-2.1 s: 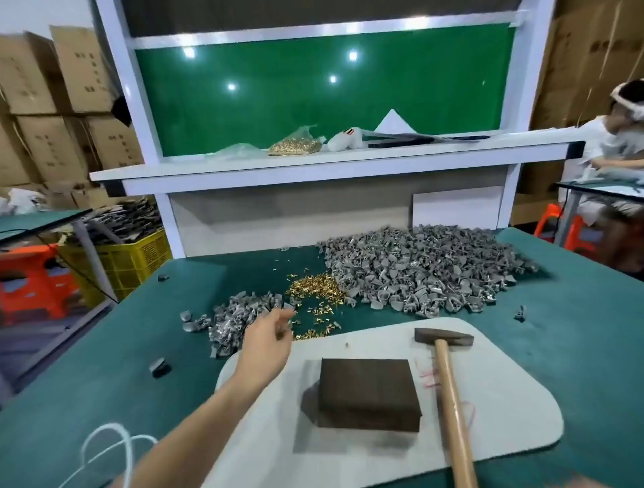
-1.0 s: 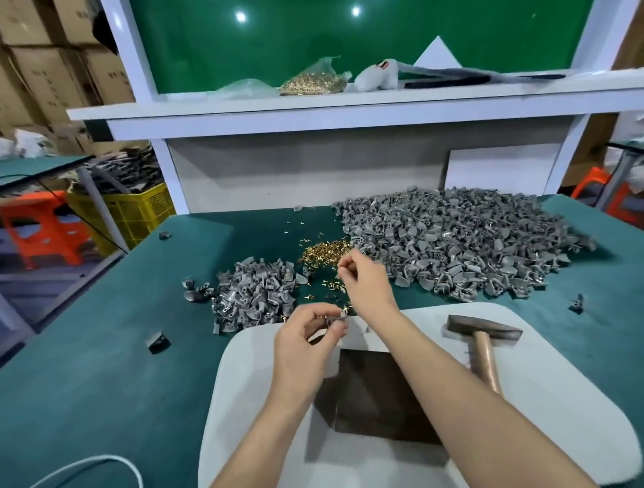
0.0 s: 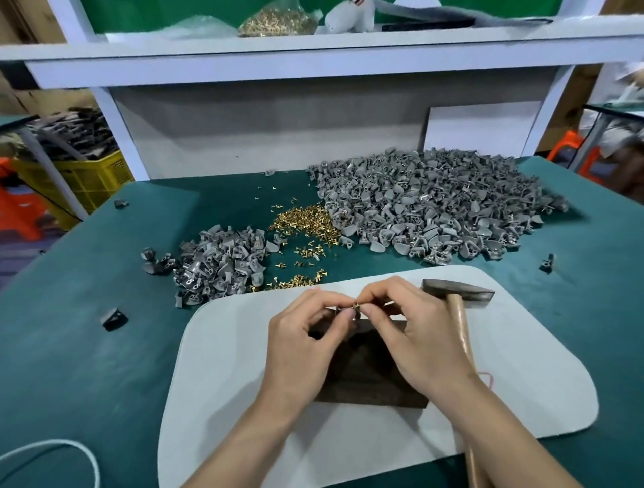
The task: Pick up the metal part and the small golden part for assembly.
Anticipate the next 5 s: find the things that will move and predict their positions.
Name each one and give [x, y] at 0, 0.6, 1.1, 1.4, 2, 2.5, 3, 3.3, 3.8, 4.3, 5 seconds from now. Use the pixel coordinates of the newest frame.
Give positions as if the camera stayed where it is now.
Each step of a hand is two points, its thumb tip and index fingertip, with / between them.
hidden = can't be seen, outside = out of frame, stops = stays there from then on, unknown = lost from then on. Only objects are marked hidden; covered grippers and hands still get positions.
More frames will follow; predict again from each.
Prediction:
small gray metal part: [351, 312] [354, 302] [356, 303] [356, 299] [353, 302] [362, 303] [354, 299] [355, 301] [358, 305] [358, 305] [356, 298]
left hand: [353, 310]/[357, 300] [342, 309]/[355, 287] [355, 315]/[359, 295] [356, 312]/[357, 280] [361, 316]/[359, 292] [356, 311]/[359, 305] [354, 309]/[356, 287] [356, 313]/[358, 291] [359, 314]/[363, 293] [358, 316]/[362, 295] [354, 308]/[357, 283]

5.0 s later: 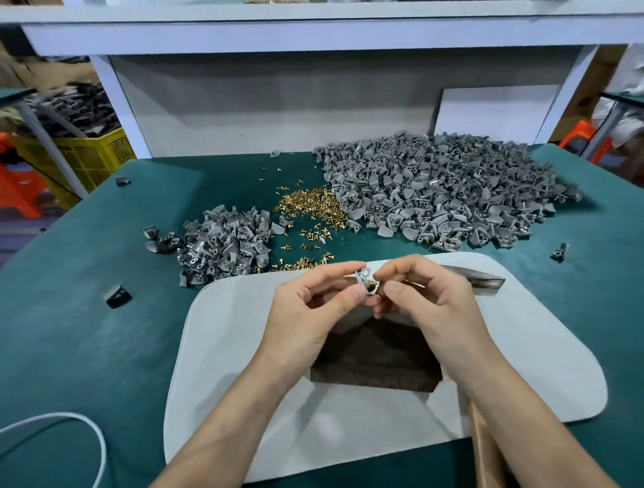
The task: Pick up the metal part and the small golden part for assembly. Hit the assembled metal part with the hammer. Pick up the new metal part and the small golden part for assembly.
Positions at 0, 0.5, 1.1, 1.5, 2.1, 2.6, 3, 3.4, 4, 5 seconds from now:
wooden-handled hammer: [481, 428] [481, 428] [476, 373] [591, 380] [538, 447] [537, 457] [531, 455] [535, 444] [543, 394] [498, 340]
small gray metal part: [367, 280] [369, 284] [358, 289] [375, 329] [376, 332] [375, 330] [375, 329] [377, 327] [379, 325] hidden
small golden rivet: [371, 285] [368, 287] [364, 289] [374, 326] [375, 328] [374, 327] [373, 325] [376, 324] [379, 320] hidden
left hand: [365, 290]/[368, 265] [368, 295]/[371, 269] [363, 298]/[350, 287] [367, 330]/[359, 327] [361, 330]/[363, 326] [361, 330]/[361, 326] [362, 328]/[362, 326] [365, 329]/[362, 330] [367, 323]/[368, 332] [329, 220]/[335, 210]
right hand: [380, 283]/[376, 281] [374, 292]/[373, 290] [449, 290]/[474, 308] [480, 276]/[487, 286] [416, 324]/[430, 327] [390, 300]/[411, 307] [386, 290]/[405, 294] [387, 288]/[407, 295] [452, 263]/[458, 291] [466, 250]/[461, 267]

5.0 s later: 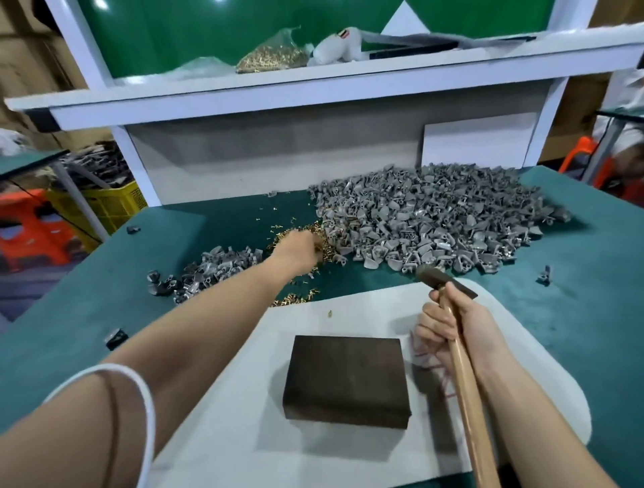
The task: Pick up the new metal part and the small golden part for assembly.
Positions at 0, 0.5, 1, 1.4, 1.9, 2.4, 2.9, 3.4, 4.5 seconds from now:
wooden-handled hammer: [463, 370] [466, 379] [464, 377] [449, 376] [453, 394] [418, 461] stops
small gray metal part: hidden hidden hidden hidden [330, 317] [348, 330] [343, 346] [350, 344] [350, 344]
small golden rivet: hidden hidden hidden hidden hidden hidden hidden [341, 334] [352, 342]
left hand: [316, 255]/[322, 245] [311, 267]/[317, 264] [260, 265]/[271, 254] [265, 261]/[271, 264] [327, 325]/[326, 322] [343, 341]/[346, 334] [333, 326]/[331, 328] [339, 333]/[340, 330] [351, 345]/[349, 342]
right hand: [440, 280]/[436, 296] [436, 280]/[435, 298] [435, 280]/[437, 301] [420, 295]/[434, 301] [439, 296]/[457, 297] [349, 339]/[348, 331] [355, 355]/[346, 349] [364, 342]/[346, 326] [351, 340]/[350, 342]

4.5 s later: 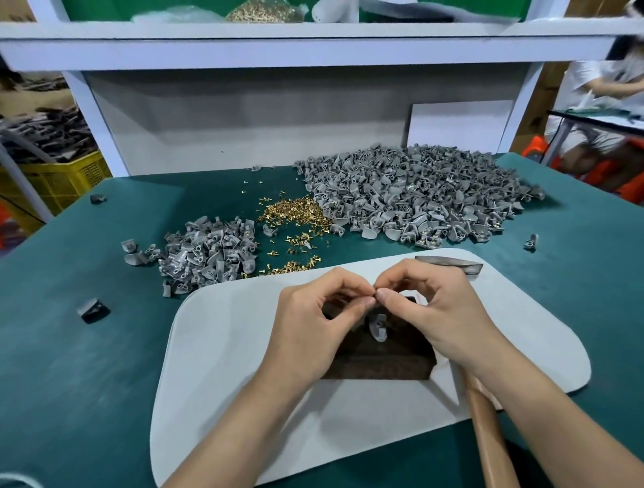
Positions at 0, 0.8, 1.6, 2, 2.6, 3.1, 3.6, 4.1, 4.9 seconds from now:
wooden-handled hammer: [475, 387] [475, 387] [475, 387] [475, 387] [475, 387] [475, 387] [475, 387] [475, 387] [463, 355]
small gray metal part: [378, 326] [375, 320] [371, 317] [371, 312] [370, 304] [367, 302] [365, 304] [364, 304] [357, 312]
small golden rivet: [375, 296] [381, 316] hidden hidden hidden [372, 303] [370, 305] [365, 306] [357, 309]
left hand: [374, 299]/[375, 294] [370, 322]/[369, 318] [370, 320]/[369, 318] [365, 317]/[366, 311] [372, 306]/[380, 293] [368, 310]/[377, 291] [366, 310]/[372, 292] [366, 313]/[372, 293] [358, 311]/[365, 297]
right hand: [372, 295]/[374, 296] [382, 315]/[385, 314] [385, 324]/[388, 319] [372, 313]/[374, 309] [375, 309]/[373, 310] [368, 307]/[370, 311] [368, 310]/[370, 314] [372, 311]/[374, 313] [427, 288]/[452, 291]

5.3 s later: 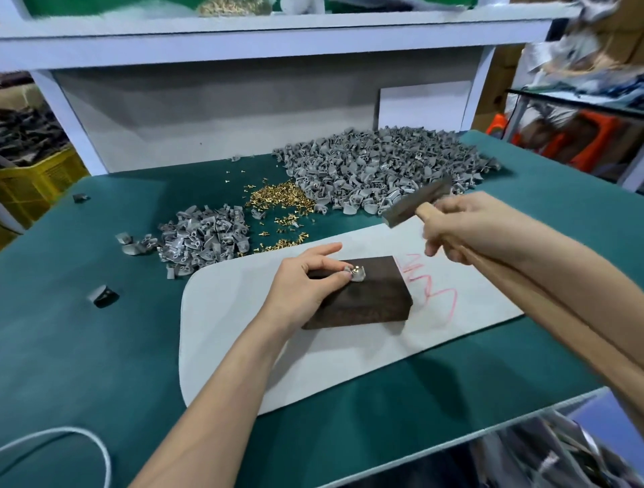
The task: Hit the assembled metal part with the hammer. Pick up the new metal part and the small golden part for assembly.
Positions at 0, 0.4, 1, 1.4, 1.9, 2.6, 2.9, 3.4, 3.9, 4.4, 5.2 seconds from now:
wooden-handled hammer: [508, 285] [489, 317] [484, 324] [483, 311] [460, 294] [430, 314] [419, 313] stops
small gray metal part: [356, 274] [357, 274] [356, 276] [357, 275] [355, 276] [350, 265] [340, 255] [341, 260] [341, 248] [347, 242] [350, 251]
small golden rivet: [356, 270] [355, 271] [354, 273] [355, 272] [354, 272] [349, 262] hidden hidden hidden [353, 244] [354, 254]
left hand: [349, 274]/[353, 269] [347, 278]/[347, 275] [345, 277]/[345, 277] [346, 278]/[348, 278] [351, 271]/[352, 279] [340, 263]/[349, 261] [334, 255]/[339, 249] [336, 262]/[343, 250] [343, 259]/[342, 224] [352, 256]/[350, 226] [352, 265]/[351, 237]
right hand: [415, 224]/[424, 237] [372, 227]/[384, 247] [371, 229]/[387, 252] [363, 231]/[380, 253] [415, 217]/[416, 228] [408, 240]/[424, 250] [343, 254]/[342, 255] [346, 260]/[346, 259] [347, 252]/[349, 254] [351, 246]/[355, 248] [351, 255]/[357, 256]

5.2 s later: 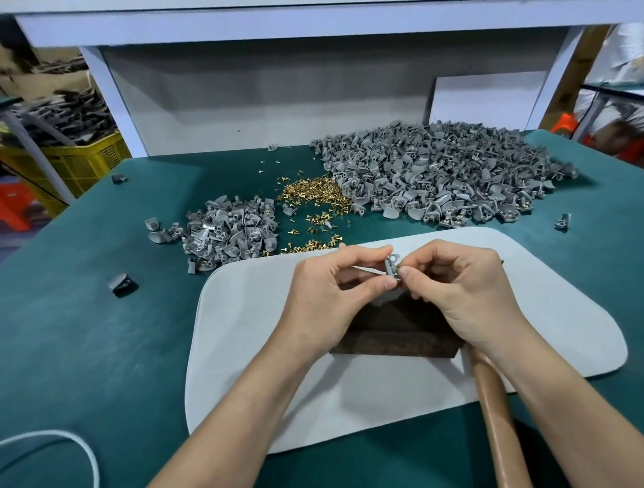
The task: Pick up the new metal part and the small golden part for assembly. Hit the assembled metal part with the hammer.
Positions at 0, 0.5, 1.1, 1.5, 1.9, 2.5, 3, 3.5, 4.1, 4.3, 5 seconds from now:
wooden-handled hammer: [483, 364] [483, 364] [483, 364] [483, 364] [483, 364] [483, 356] [583, 351] [557, 365] [563, 382] [557, 381] [528, 318]
small gray metal part: [392, 267] [393, 271] [396, 264] [395, 265] [396, 267] [392, 286] [394, 290] stops
small golden rivet: [397, 271] [401, 270] [405, 268] [401, 273] [397, 278] [392, 285] [393, 285] [394, 289] [392, 289] [392, 288] [395, 284]
left hand: [393, 283]/[395, 250] [397, 287]/[400, 257] [401, 283]/[400, 251] [401, 283]/[398, 252] [405, 282]/[402, 252] [388, 290]/[381, 286] [383, 290]/[384, 289] [382, 291]/[383, 288] [381, 292]/[382, 293] [382, 292]/[383, 294] [386, 288]/[389, 294]
right hand: [393, 270]/[401, 275] [393, 277]/[397, 280] [403, 263]/[402, 268] [399, 266]/[401, 270] [398, 271]/[406, 276] [442, 274]/[476, 289] [457, 243]/[488, 286] [402, 243]/[443, 272] [400, 249]/[445, 279] [397, 244]/[444, 273] [482, 218]/[489, 234]

